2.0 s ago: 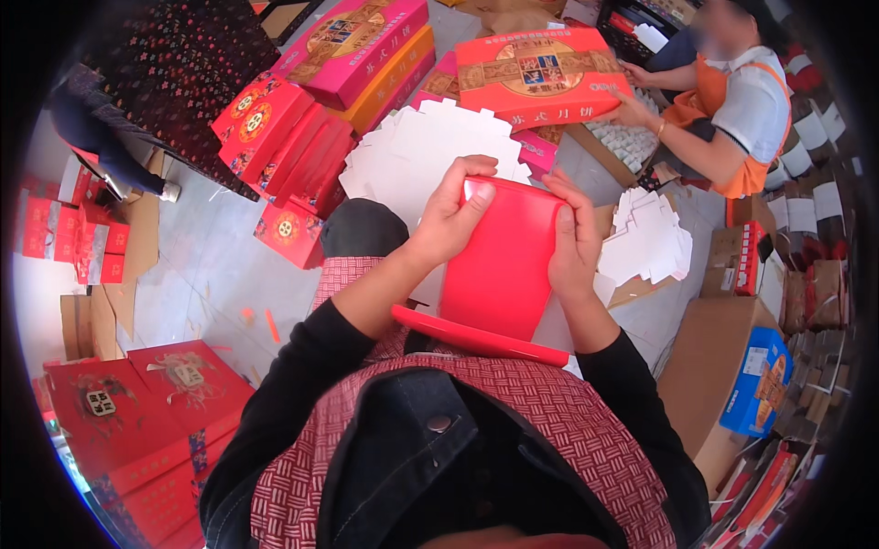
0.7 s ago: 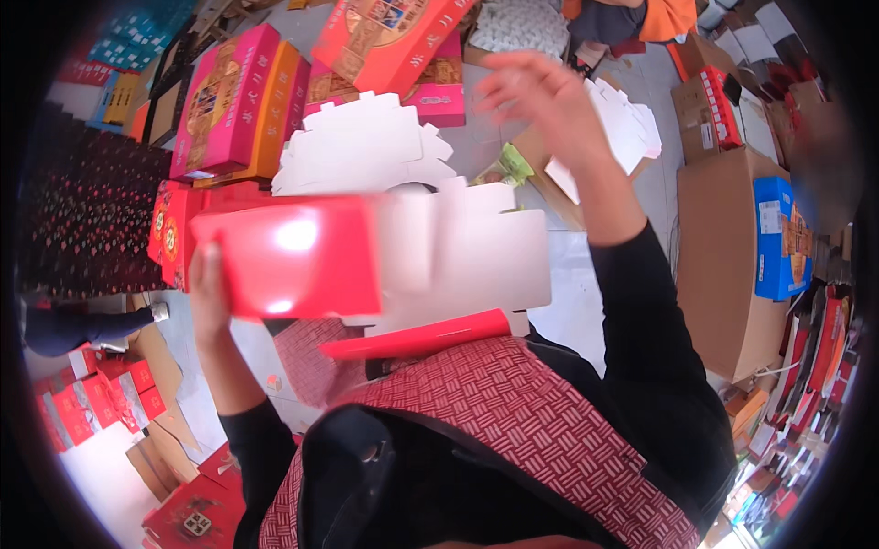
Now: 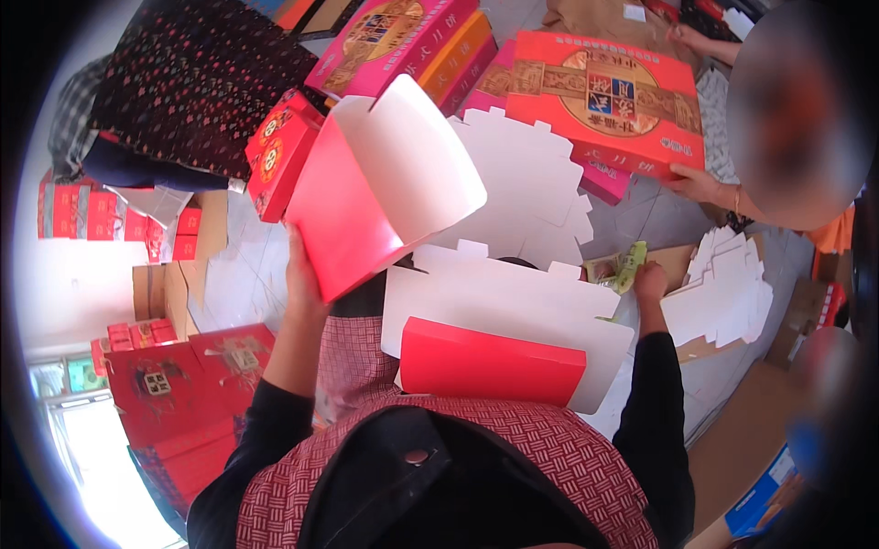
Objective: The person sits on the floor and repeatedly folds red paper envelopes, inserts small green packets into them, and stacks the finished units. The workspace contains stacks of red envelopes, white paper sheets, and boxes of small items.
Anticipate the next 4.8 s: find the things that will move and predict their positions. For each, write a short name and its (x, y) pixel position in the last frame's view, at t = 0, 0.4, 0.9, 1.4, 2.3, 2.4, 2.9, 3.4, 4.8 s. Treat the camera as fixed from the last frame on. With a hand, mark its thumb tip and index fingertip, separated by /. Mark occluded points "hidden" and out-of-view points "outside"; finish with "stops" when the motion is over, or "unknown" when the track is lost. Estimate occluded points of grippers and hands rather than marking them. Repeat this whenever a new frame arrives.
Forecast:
red paper envelope box: (374, 189) (421, 193) (375, 207) (355, 356) (388, 347) (388, 354) (380, 367) (377, 368) (394, 361)
green snack packet: (630, 265) (622, 131) hidden hidden hidden hidden hidden hidden hidden
left hand: (305, 230)/(334, 215) (322, 226)/(361, 210) (319, 255)/(354, 223) (305, 322)/(309, 273) (348, 286)/(367, 277) (348, 290)/(367, 281) (344, 301)/(364, 293) (347, 305)/(359, 288) (356, 303)/(373, 290)
right hand: (650, 263)/(653, 266) (699, 197)/(696, 207) (357, 309)/(406, 185) (402, 355)/(422, 274) (473, 259)/(452, 253) (461, 250)/(444, 257) (394, 284)/(393, 275) (393, 307)/(376, 278) (458, 286)/(450, 272)

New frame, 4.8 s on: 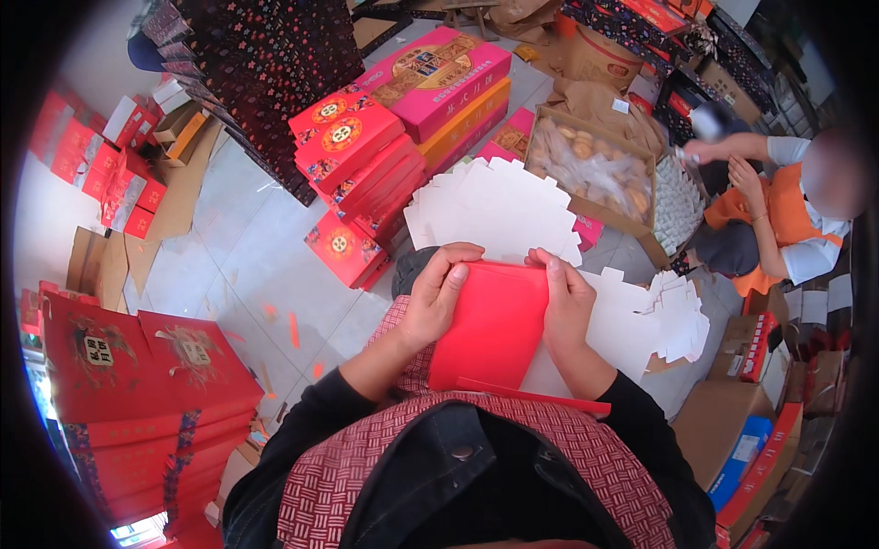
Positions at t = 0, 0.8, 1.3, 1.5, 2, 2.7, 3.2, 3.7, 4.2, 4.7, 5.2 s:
red paper envelope box: (490, 324) (478, 323) (396, 242) (414, 240) (328, 285) (346, 230) (337, 239) stops
red paper envelope box with white inside: (584, 360) (584, 360) (584, 360) (584, 360) (509, 318) (503, 312) (554, 327) (501, 296) (507, 299) (537, 294) (519, 212)
green snack packet: hidden hidden hidden hidden hidden hidden hidden (541, 331) (562, 317) (566, 308) (524, 238)
yellow-green packet with brown picture: hidden hidden hidden hidden hidden hidden hidden (562, 296) (561, 308) (560, 322) (523, 249)
left hand: (465, 266)/(478, 258) (460, 258)/(462, 262) (368, 226)/(397, 215) (360, 275)/(367, 250) (313, 314)/(323, 312) (350, 250)/(340, 259) (470, 360)/(497, 340) (418, 320)/(425, 296) (447, 316)/(448, 302) (468, 310)/(472, 289) (358, 198)/(370, 158)
right hand: (551, 263)/(537, 255) (541, 289)/(530, 263) (467, 277)/(469, 238) (442, 280)/(444, 245) (516, 257)/(525, 230) (510, 287)/(507, 270) (638, 353)/(639, 347) (550, 340)/(563, 351) (570, 319)/(579, 314) (575, 309)/(579, 301) (573, 226)/(572, 223)

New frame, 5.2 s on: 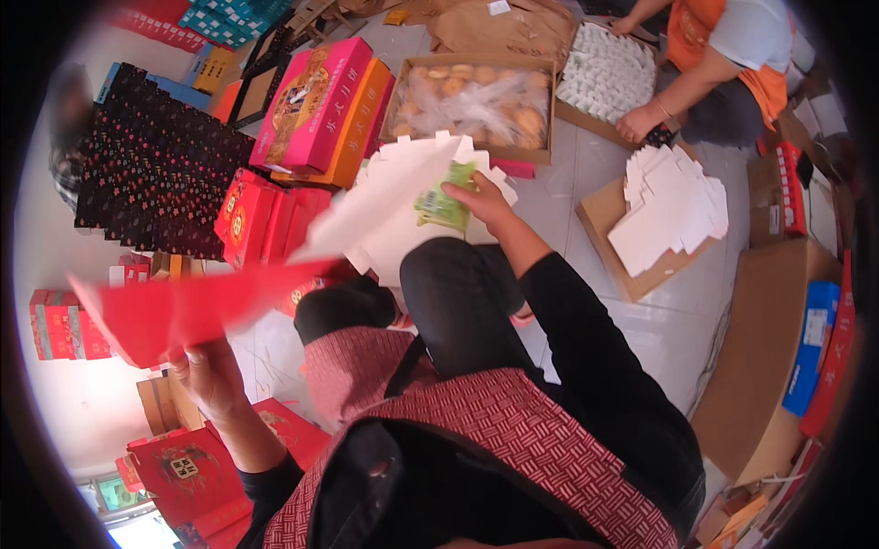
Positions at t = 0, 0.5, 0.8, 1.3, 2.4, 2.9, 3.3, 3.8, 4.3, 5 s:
red paper envelope box with white inside: (268, 274) (331, 367) (276, 392) (297, 378) (327, 366) (302, 384) (309, 386) (296, 390) (297, 396) (288, 402)
green snack packet: (445, 202) (384, 208) stops
left hand: (182, 338)/(175, 317) (351, 365)/(352, 351) (356, 366)/(356, 350) (349, 358)/(321, 315) (368, 366)/(367, 351) (361, 340)/(369, 327) (364, 341)/(372, 331) (364, 341)/(371, 327) (360, 347)/(368, 333) (345, 344)/(360, 335)
right hand: (454, 177)/(462, 170) outside (377, 372)/(385, 357) (421, 322)/(412, 292) (412, 273)/(409, 259) (354, 321)/(365, 314) (367, 359)/(348, 324) (353, 335)/(343, 297) (351, 336)/(345, 306) (345, 338)/(337, 308)

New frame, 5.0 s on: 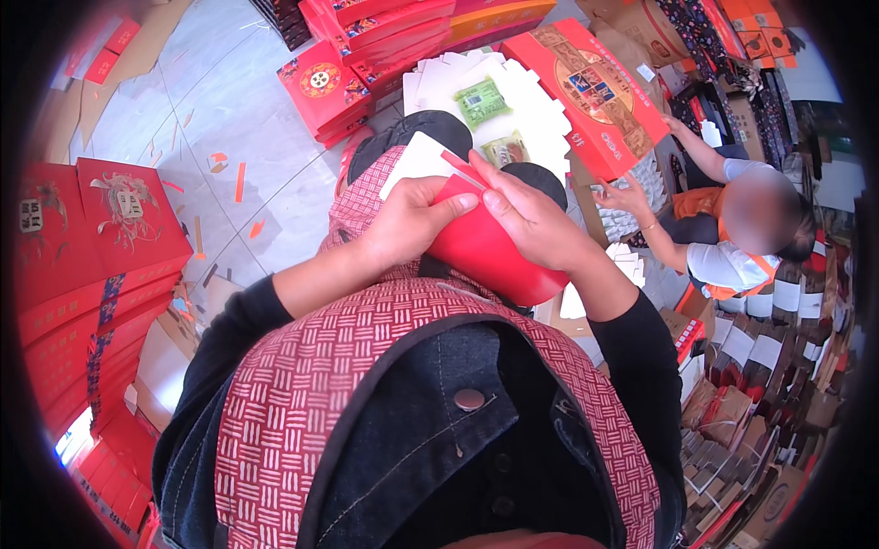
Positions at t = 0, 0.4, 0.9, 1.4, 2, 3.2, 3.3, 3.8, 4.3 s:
red paper envelope box with white inside: (488, 236) (488, 237) (483, 227) (477, 234) (479, 229) (568, 163) (576, 172) (539, 192) (538, 190)
left hand: (472, 197)/(481, 200) (466, 191)/(478, 203) (453, 185)/(464, 192) (449, 178)/(460, 184) (454, 175)/(467, 188) (570, 178)/(567, 142) (550, 239)/(541, 229) (524, 227)/(528, 216) (522, 226)/(523, 217)
right hand: (489, 196)/(479, 154) (489, 196)/(477, 153) (495, 206)/(477, 157) (503, 223)/(475, 182) (505, 225)/(476, 181) (567, 211)/(591, 184) (571, 215)/(588, 199) (559, 239)/(559, 218) (559, 234)/(561, 217)

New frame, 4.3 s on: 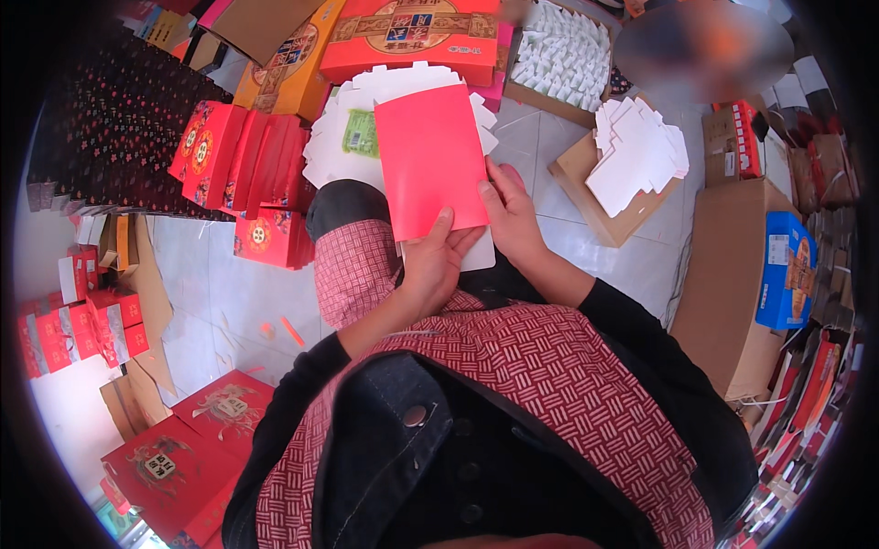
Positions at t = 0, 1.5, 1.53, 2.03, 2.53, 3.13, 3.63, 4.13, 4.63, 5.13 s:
red paper envelope box with white inside: (433, 165) (430, 165) (440, 159) (459, 171) (470, 172) (453, 187) (458, 188) (462, 195) (471, 199) (467, 204)
left hand: (446, 208)/(449, 195) (466, 208)/(470, 190) (470, 209)/(475, 190) (431, 150)/(404, 120) (444, 144)/(423, 105) (390, 119)/(409, 117) (401, 121)/(415, 118) (415, 122)/(426, 117) (421, 127)/(431, 117) (415, 126)/(424, 118)
right hand: (485, 180)/(482, 160) (475, 189)/(476, 159) (478, 182)/(475, 155) (504, 188)/(504, 137) (500, 111)/(493, 93) (482, 108)/(483, 97) (488, 113)/(484, 115) (483, 38)/(485, 69) (459, 87)/(450, 100) (455, 119)/(427, 112)

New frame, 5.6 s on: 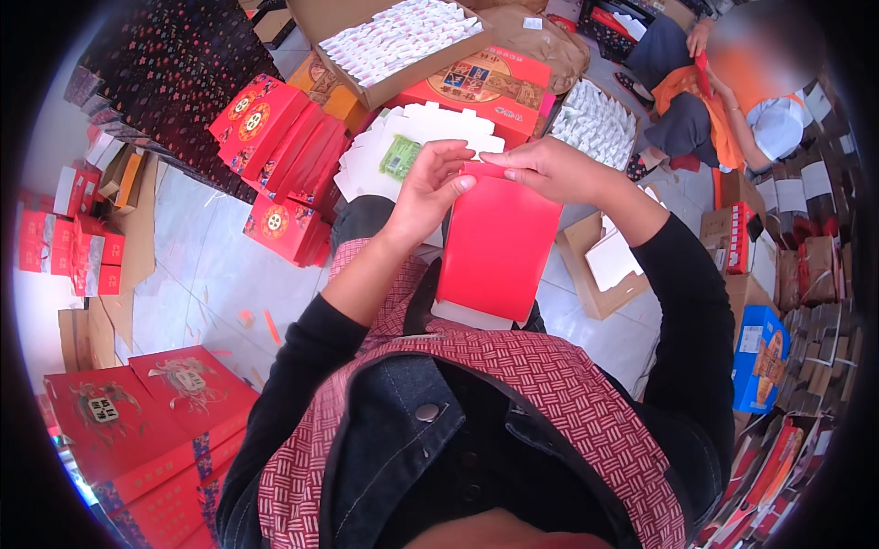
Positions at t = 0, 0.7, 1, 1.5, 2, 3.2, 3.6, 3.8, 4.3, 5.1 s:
red paper envelope box with white inside: (496, 247) (491, 246) (495, 245) (494, 250) (418, 204) (424, 108) (477, 137) (508, 149) (543, 280) (539, 270)
left hand: (471, 179)/(465, 146) (460, 174)/(465, 167) (464, 174)/(466, 167) (484, 185)/(483, 178) (398, 156)/(386, 154) (355, 111)/(384, 119) (392, 153)/(435, 147) (430, 176)/(455, 168) (526, 242)/(526, 205) (519, 202)/(538, 203)
right hand: (510, 175)/(481, 159) (552, 185)/(547, 178) (544, 176)/(542, 171) (536, 199)/(535, 188) (481, 118)/(480, 100) (554, 60)/(539, 52) (615, 95)/(609, 70) (574, 191)/(634, 139) (582, 279)/(605, 243) (602, 237)/(602, 208)

